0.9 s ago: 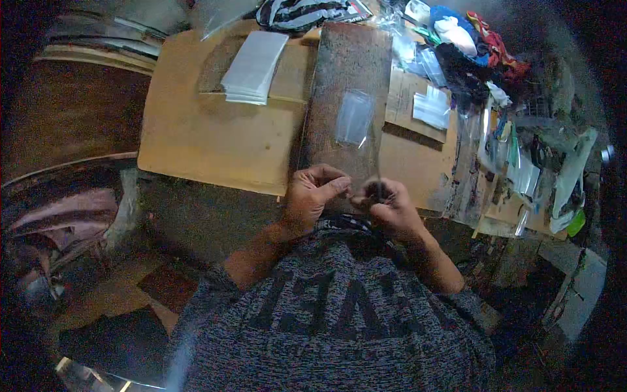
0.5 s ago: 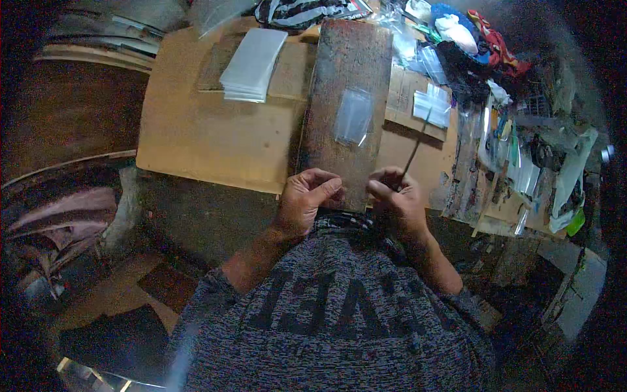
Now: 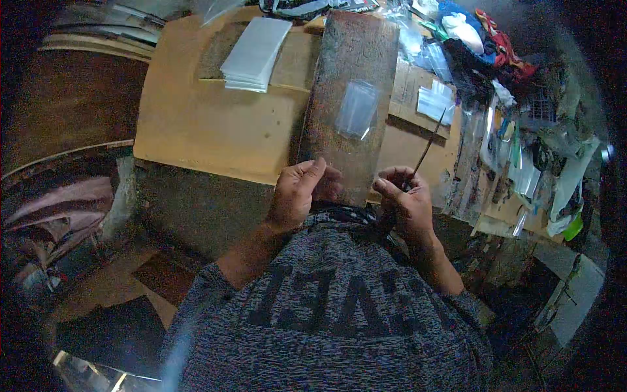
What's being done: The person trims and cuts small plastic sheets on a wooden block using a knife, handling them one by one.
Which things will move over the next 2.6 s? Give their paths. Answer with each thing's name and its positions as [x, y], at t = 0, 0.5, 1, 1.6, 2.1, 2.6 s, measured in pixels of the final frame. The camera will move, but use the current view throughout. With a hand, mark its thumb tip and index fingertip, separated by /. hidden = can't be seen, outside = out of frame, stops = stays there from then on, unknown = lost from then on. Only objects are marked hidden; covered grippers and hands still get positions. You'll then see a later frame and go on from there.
knife with dark handle: [424, 155] [413, 160] [370, 201] [362, 169] [376, 112] [385, 68]
small clear plastic sheet: [348, 178] [354, 180] [330, 153] [344, 179] [357, 180] [357, 108]
left hand: [321, 160]/[336, 176] [347, 184]/[348, 191] [323, 158]/[328, 166] [347, 192]/[352, 194] [341, 186]/[344, 186] [328, 177]/[321, 161]
right hand: [379, 181]/[384, 173] [380, 186]/[382, 176] [384, 225]/[391, 201] [376, 196]/[383, 177] [385, 162]/[377, 155] [380, 99]/[386, 95]

